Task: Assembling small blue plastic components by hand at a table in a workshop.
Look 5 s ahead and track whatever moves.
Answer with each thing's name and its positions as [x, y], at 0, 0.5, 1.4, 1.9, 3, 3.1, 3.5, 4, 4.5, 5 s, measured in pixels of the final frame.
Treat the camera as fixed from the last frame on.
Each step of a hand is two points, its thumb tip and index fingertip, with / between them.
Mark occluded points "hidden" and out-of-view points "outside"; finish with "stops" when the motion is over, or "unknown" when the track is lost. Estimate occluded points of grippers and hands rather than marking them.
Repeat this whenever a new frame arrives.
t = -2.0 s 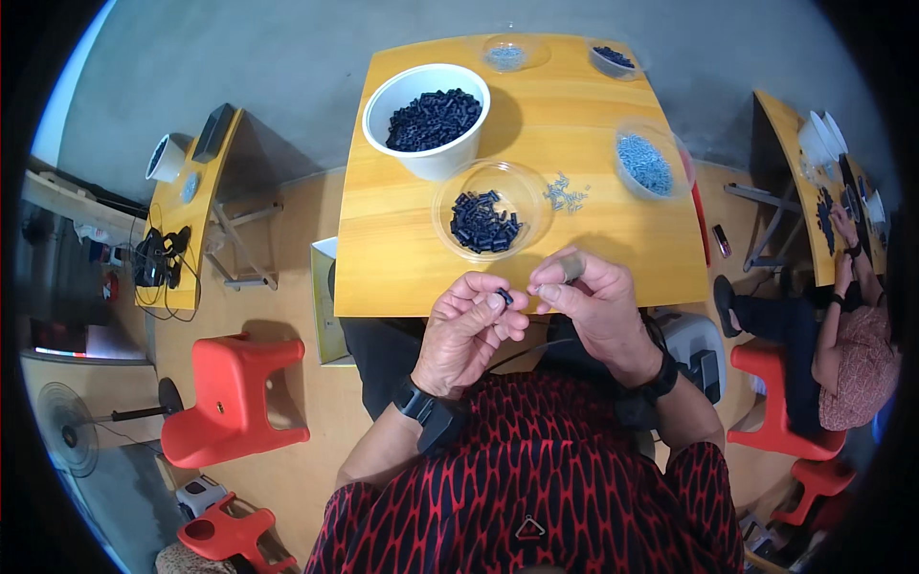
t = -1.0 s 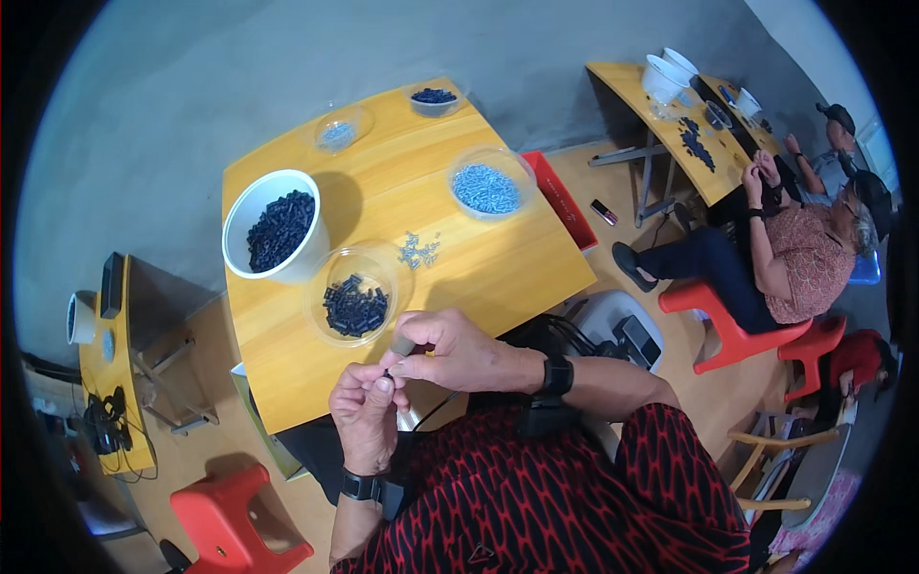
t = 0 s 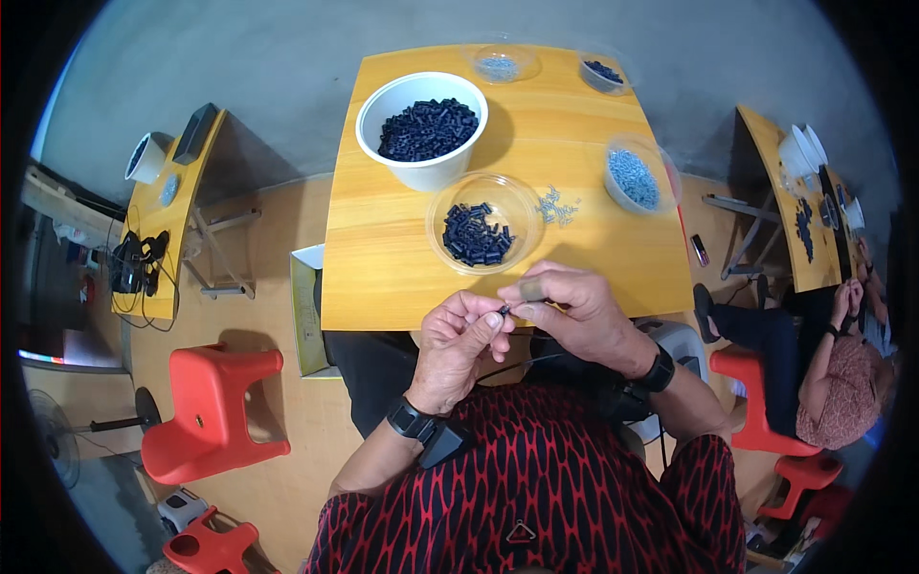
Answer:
dark blue plastic sleeve: [503, 310] [497, 317] [467, 289] [479, 297] [476, 306] [475, 306] [475, 311] [479, 308] [478, 310] [459, 289]
tiny light blue plastic insert: [508, 309] [493, 300] [471, 287] [481, 296] hidden hidden hidden hidden hidden hidden
small dark blue plastic pin: hidden hidden hidden [488, 299] [480, 296] [479, 296] [478, 308] [475, 294] [472, 281] [468, 269]
left hand: [495, 313]/[497, 309] [491, 319]/[492, 313] [463, 294]/[465, 282] [475, 300]/[480, 292] [472, 312]/[478, 306] [471, 312]/[477, 305] [470, 314]/[476, 306] [470, 309]/[480, 307] [470, 314]/[477, 313] [456, 295]/[461, 294]
right hand: [520, 312]/[514, 306] [508, 320]/[510, 322] [506, 222]/[510, 219] [495, 297]/[492, 286] [488, 298]/[474, 288] [487, 298]/[474, 289] [486, 309]/[473, 302] [480, 334]/[481, 305] [477, 331]/[467, 301] [490, 298]/[488, 282]

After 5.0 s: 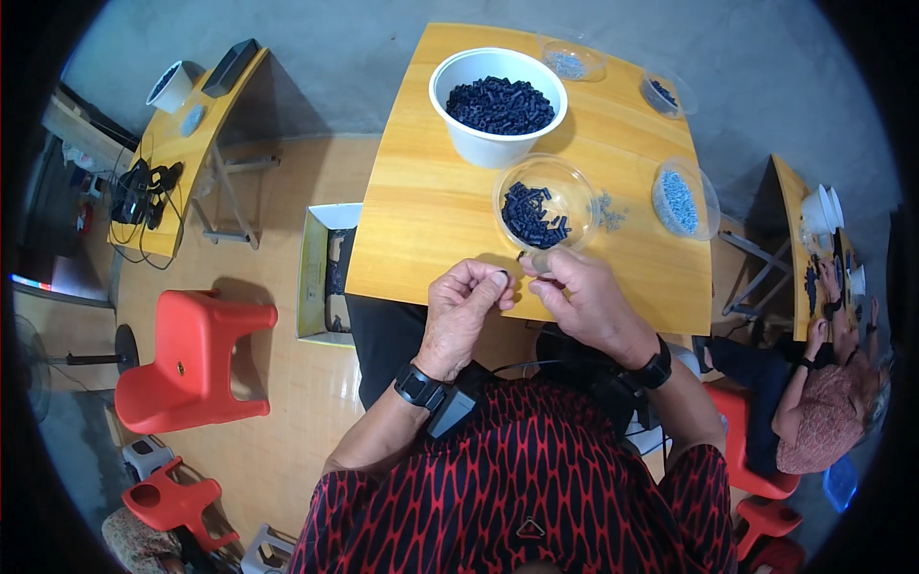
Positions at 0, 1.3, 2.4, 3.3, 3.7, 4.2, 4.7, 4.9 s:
dark blue plastic sleeve: [504, 274] [520, 294] [521, 294] [341, 257] [283, 245] hidden hidden hidden
small dark blue plastic pin: [520, 255] [529, 288] hidden hidden hidden hidden hidden hidden
dark blue plastic sleeve: hidden hidden hidden hidden hidden hidden [562, 254] [559, 280]
left hand: [500, 279]/[504, 279] [511, 297]/[515, 291] [507, 293]/[515, 295] [513, 299]/[514, 301] [289, 248]/[287, 252] [305, 259]/[293, 257] [513, 275]/[509, 251] [546, 287]/[544, 265]
right hand: [537, 288]/[537, 273] [545, 291]/[532, 283] [520, 321]/[531, 294] [520, 319]/[521, 295] [596, 240]/[593, 225] [556, 221]/[563, 222] [572, 261]/[569, 256] [572, 282]/[566, 278]

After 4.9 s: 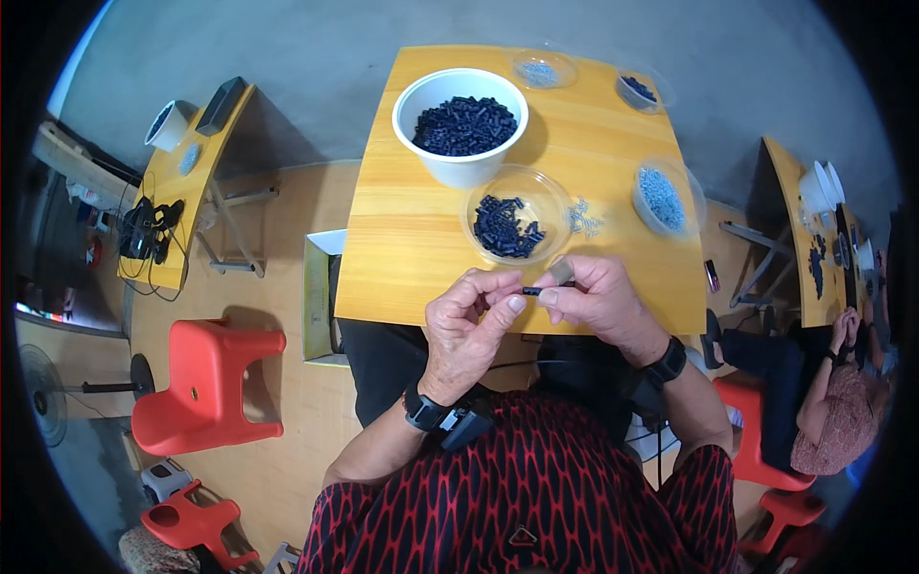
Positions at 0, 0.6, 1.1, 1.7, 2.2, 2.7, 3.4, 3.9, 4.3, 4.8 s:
dark blue plastic sleeve: [531, 291] [518, 312] [520, 311] [520, 307] [521, 307] [522, 306] [524, 308] stops
left hand: [517, 300]/[514, 278] [508, 314]/[513, 307] [511, 310]/[521, 303] [513, 311]/[519, 303] [516, 309]/[519, 301] [517, 308]/[519, 301] [522, 310]/[523, 301] [520, 312]/[522, 303] [511, 309]/[513, 300] [514, 313]/[513, 307]
right hand: [545, 293]/[540, 289] [613, 257]/[614, 253] [606, 226]/[609, 227] [606, 229]/[610, 229] [612, 238]/[614, 239] [599, 264]/[594, 263] [575, 294]/[570, 290] [546, 314]/[542, 307] [551, 313]/[545, 306] [541, 311]/[537, 305]

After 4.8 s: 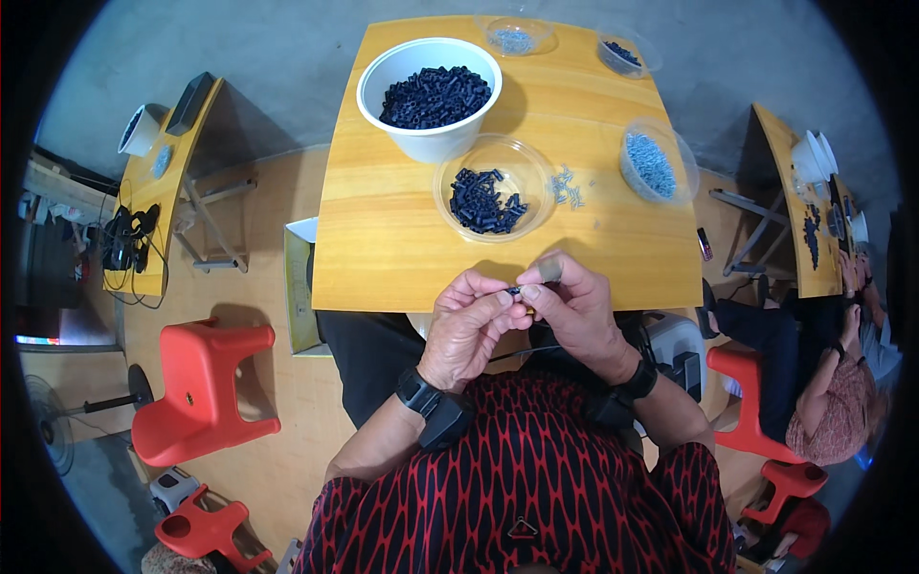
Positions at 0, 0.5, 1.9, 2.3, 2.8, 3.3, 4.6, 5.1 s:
dark blue plastic sleeve: [513, 291] [516, 294] [498, 275] [492, 269] [491, 271] [507, 285] [513, 299] [515, 290]
tiny light blue plastic insert: [520, 290] [522, 291] [504, 273] [496, 266] [494, 267] [510, 280] hidden hidden
small dark blue plastic pin: hidden hidden hidden hidden hidden [516, 270] [516, 294] hidden
left hand: [499, 293]/[498, 286] [504, 296]/[500, 293] [498, 280]/[497, 268] [492, 273]/[487, 265] [490, 274]/[488, 265] [504, 292]/[505, 277] [506, 298]/[511, 292] [505, 296]/[509, 289]
right hand: [528, 289]/[524, 283] [536, 291]/[537, 285] [534, 196]/[532, 189] [507, 202]/[517, 202] [520, 232]/[515, 228] [525, 269]/[517, 261] [523, 299]/[518, 290] [513, 321]/[511, 283]

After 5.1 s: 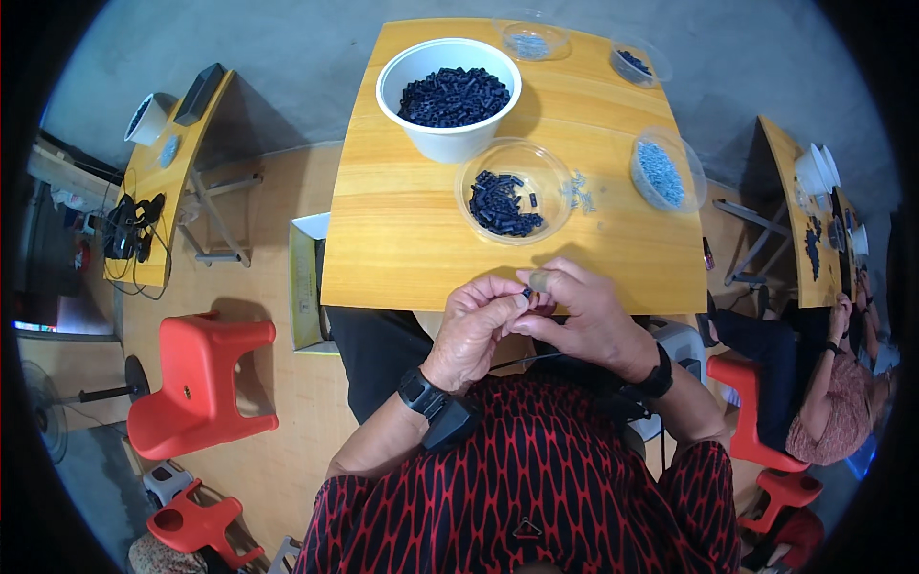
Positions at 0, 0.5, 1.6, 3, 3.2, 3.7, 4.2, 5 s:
left hand: [517, 298]/[521, 291] [514, 302]/[515, 301] [301, 275]/[295, 276] [514, 291]/[519, 283] [514, 288]/[515, 280] [516, 290]/[514, 279] [522, 292]/[522, 281] [527, 296]/[529, 288]
right hand: [525, 323]/[524, 285] [523, 323]/[518, 293] [528, 196]/[526, 194] [609, 238]/[604, 238] [599, 233]/[603, 233] [604, 229]/[612, 227] [579, 260]/[578, 250] [546, 285]/[551, 277]

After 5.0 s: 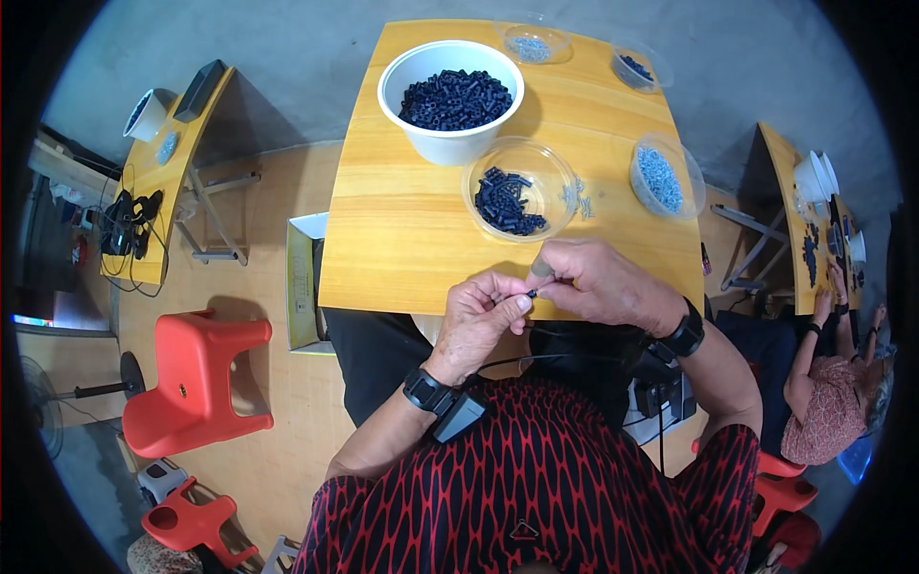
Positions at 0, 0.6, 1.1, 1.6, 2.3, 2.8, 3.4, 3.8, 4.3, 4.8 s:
dark blue plastic sleeve: [530, 294] [525, 291] [519, 297] [514, 276] [518, 272] [519, 275] [526, 277] [525, 279] [523, 278] [525, 287]
tiny light blue plastic insert: [536, 291] [529, 289] [524, 281] [519, 274] [522, 271] hidden hidden hidden hidden hidden
small dark blue plastic pin: hidden hidden hidden hidden hidden [523, 264] [532, 267] [530, 269] [527, 269] [529, 284]
left hand: [527, 299]/[529, 291] [524, 296]/[525, 292] [518, 299]/[518, 294] [511, 278]/[510, 276] [513, 275]/[513, 274] [508, 276]/[515, 273] [512, 279]/[519, 276] stops
right hand: [546, 288]/[551, 281] [539, 288]/[541, 279] [531, 301]/[539, 301] [543, 175]/[542, 171] [529, 204]/[533, 196] [531, 265]/[525, 257] [541, 274]/[530, 258] [538, 275]/[529, 261] [535, 273]/[526, 260] [535, 289]/[530, 276]

